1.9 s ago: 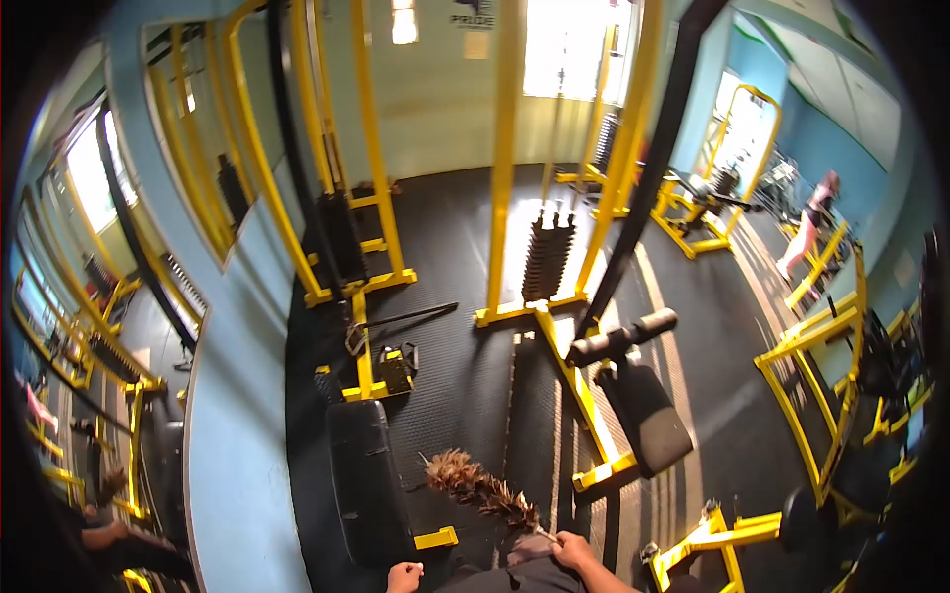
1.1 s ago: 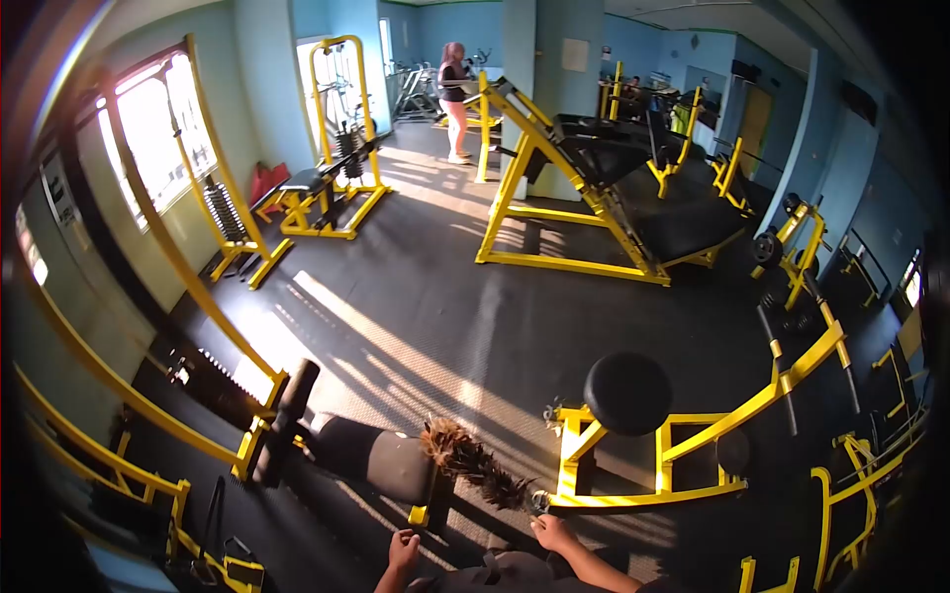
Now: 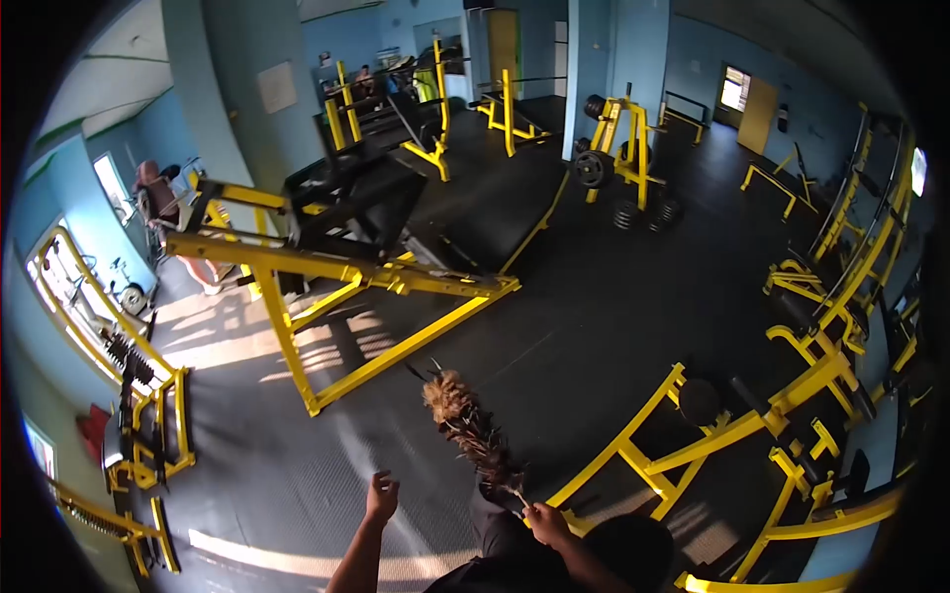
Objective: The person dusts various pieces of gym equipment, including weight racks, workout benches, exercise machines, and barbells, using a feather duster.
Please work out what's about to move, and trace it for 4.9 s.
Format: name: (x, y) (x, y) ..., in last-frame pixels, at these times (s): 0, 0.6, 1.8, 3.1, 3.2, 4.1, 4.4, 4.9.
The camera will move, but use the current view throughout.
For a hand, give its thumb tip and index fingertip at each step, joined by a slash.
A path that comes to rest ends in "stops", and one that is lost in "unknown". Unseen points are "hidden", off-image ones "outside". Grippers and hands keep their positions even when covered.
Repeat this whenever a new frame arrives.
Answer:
brown feather duster: (473, 434) (539, 291) (478, 179) (336, 149) (341, 146) (342, 116) (354, 133) (395, 159)
left hand: (397, 483)/(388, 474) (451, 353)/(443, 351) (467, 184)/(458, 186) (406, 164)/(405, 163) (406, 163)/(405, 162) (408, 163)/(407, 163) (408, 162)/(407, 162) (419, 161)/(415, 159)
right hand: (523, 509)/(532, 517) (561, 346)/(564, 354) (528, 183)/(528, 188) (370, 140)/(368, 143) (371, 137)/(370, 140) (388, 121)/(383, 122) (394, 133)/(390, 135) (444, 159)/(439, 161)

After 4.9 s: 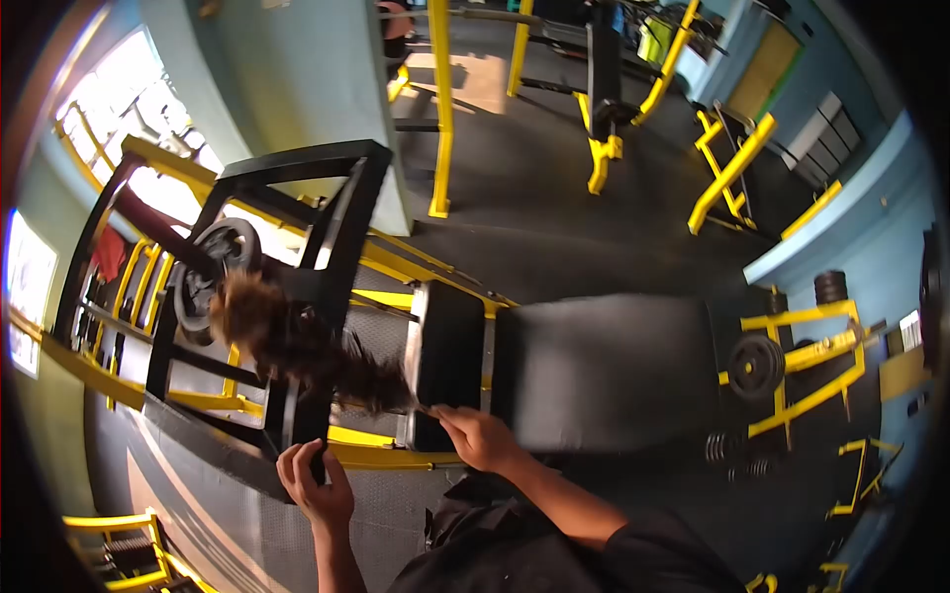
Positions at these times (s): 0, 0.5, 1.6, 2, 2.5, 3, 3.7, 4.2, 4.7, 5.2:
brown feather duster: (315, 353) (531, 418) (713, 337) (593, 378) (549, 408) (520, 396) (412, 405) (426, 414) (469, 330) (485, 408)
left hand: (326, 458)/(316, 447) (514, 423)/(504, 405) (607, 422)/(595, 407) (581, 426)/(566, 411) (557, 425)/(540, 417) (525, 438)/(510, 432) (442, 428)/(428, 422) (431, 421)/(414, 415) (433, 417)/(407, 415) (432, 420)/(405, 416)
right hand: (446, 425)/(439, 409) (586, 460)/(580, 453) (721, 403)/(722, 395) (647, 399)/(642, 391) (600, 398)/(593, 396) (569, 407)/(566, 404) (454, 454)/(455, 460) (443, 472)/(444, 479) (458, 374)/(452, 383) (483, 457)/(482, 464)

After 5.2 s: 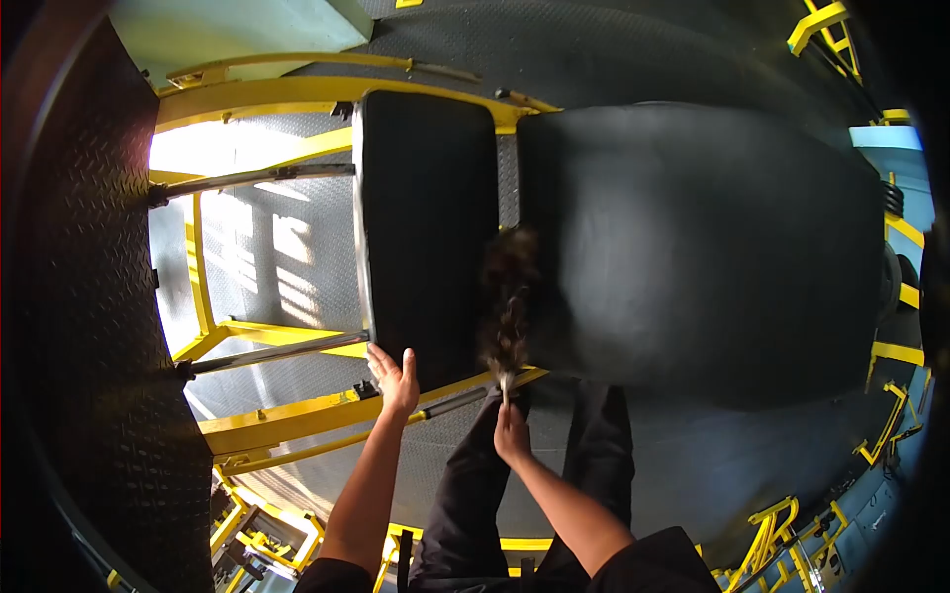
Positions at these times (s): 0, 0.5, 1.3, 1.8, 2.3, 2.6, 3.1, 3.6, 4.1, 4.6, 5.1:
brown feather duster: (508, 308) (591, 344) (779, 402) (890, 387) (888, 364) hidden hidden hidden hidden hidden hidden
left hand: (408, 353)/(369, 345) (511, 454)/(476, 433) (575, 556)/(540, 536) (712, 497)/(688, 470) (892, 388)/(889, 363) (895, 354)/(889, 333) unknown
right hand: (503, 406)/(503, 411) (647, 432)/(651, 430) (811, 461)/(809, 454) (845, 476)/(841, 472) (872, 438)/(866, 432) (916, 379)/(911, 370) unknown

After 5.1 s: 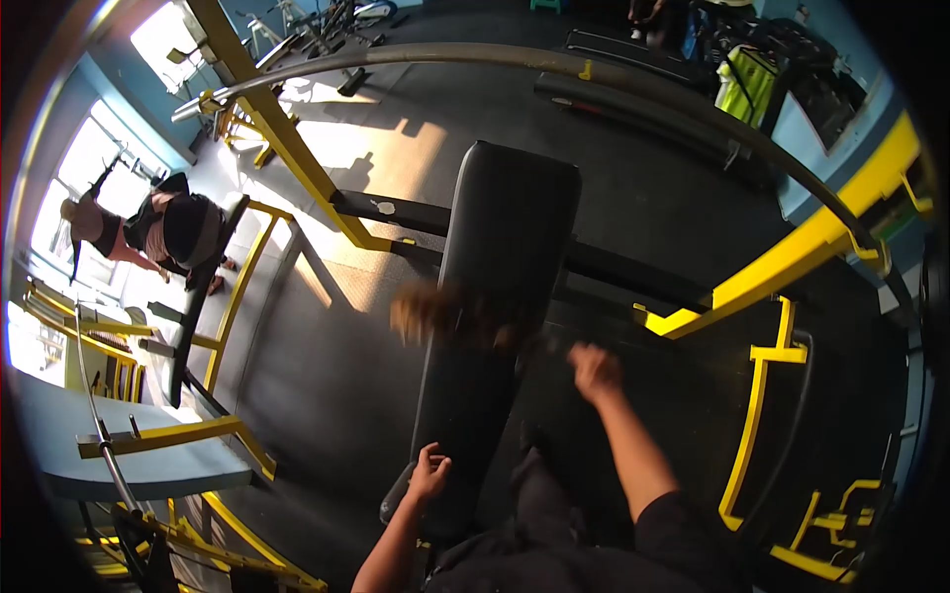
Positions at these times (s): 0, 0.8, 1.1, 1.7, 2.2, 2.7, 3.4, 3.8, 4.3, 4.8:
brown feather duster: (469, 325) (448, 456) (448, 447) (448, 456) (609, 304) (661, 299) (566, 209) (419, 212) (317, 124) (492, 98)
left hand: (449, 460)/(435, 445) (437, 494)/(422, 487) (417, 501)/(395, 497) (396, 498)/(369, 506) (443, 465)/(417, 444) (560, 349)/(539, 308) (520, 316)/(485, 282) (457, 331)/(449, 321) (406, 310)/(393, 301) (353, 76)/(320, 70)
right hand: (575, 359)/(578, 359) (523, 453)/(529, 452) (527, 458)/(530, 456) (510, 495)/(515, 500) (613, 414)/(602, 423) (637, 377)/(626, 380) (626, 312)/(619, 312) (423, 291)/(426, 277) (380, 206)/(374, 183) (543, 248)/(541, 218)

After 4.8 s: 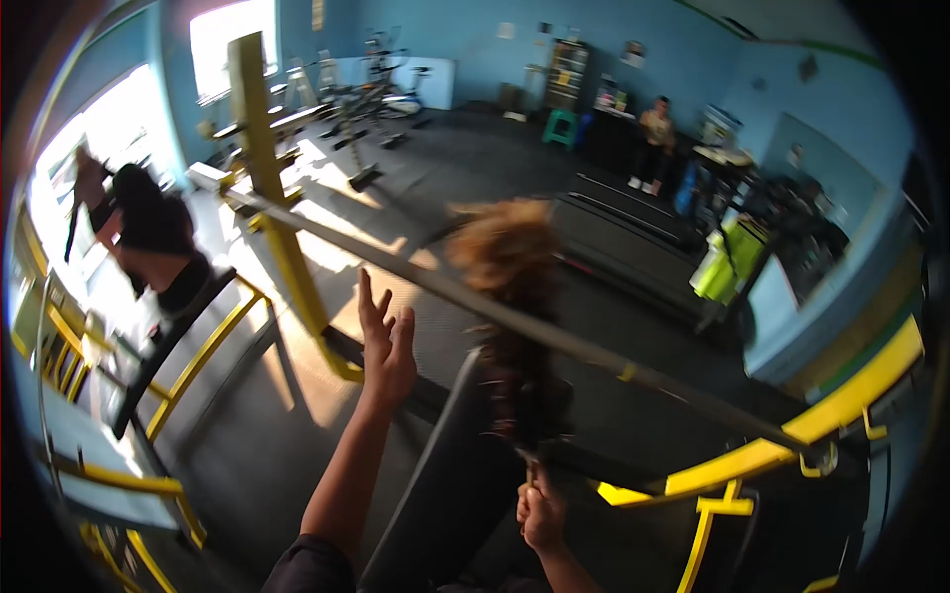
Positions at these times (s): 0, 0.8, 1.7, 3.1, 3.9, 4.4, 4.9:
brown feather duster: (520, 334) (744, 552) (770, 555) outside (811, 503) (801, 475) (784, 471)
left hand: (404, 311)/(364, 274) (733, 466)/(759, 441) (786, 523)/(790, 515) (758, 528)/(764, 512) (760, 487)/(752, 485) (745, 480)/(729, 489) (737, 477)/(725, 486)
right hand: (537, 491)/(539, 460) outside outside outside (812, 528)/(811, 530) (811, 484)/(809, 486) (793, 490)/(793, 487)

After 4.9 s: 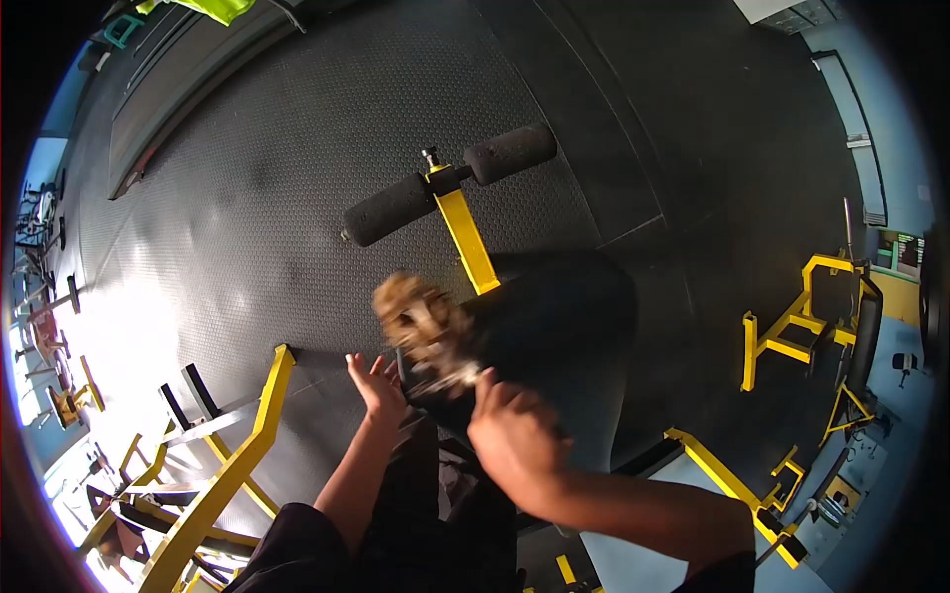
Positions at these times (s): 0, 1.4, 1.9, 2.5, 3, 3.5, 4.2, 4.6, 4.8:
brown feather duster: (432, 338) (479, 343) (482, 397) (588, 535) (583, 491) (602, 489) (546, 555) (530, 519) (535, 503)
left hand: (347, 356)/(363, 352) (463, 353)/(481, 341) (450, 330)/(455, 305) (549, 500)/(582, 481) (537, 505)/(576, 469) (537, 503)/(575, 466) (546, 511)/(581, 483) (543, 485)/(525, 482) (522, 444)/(511, 432)
right hand: (510, 400)/(515, 382) (487, 464)/(487, 464) (449, 492)/(440, 488) (543, 539)/(535, 532) (523, 531)/(517, 528) (546, 535)/(538, 534) (495, 575)/(484, 571) (477, 588)/(470, 586) (497, 579)/(495, 577)

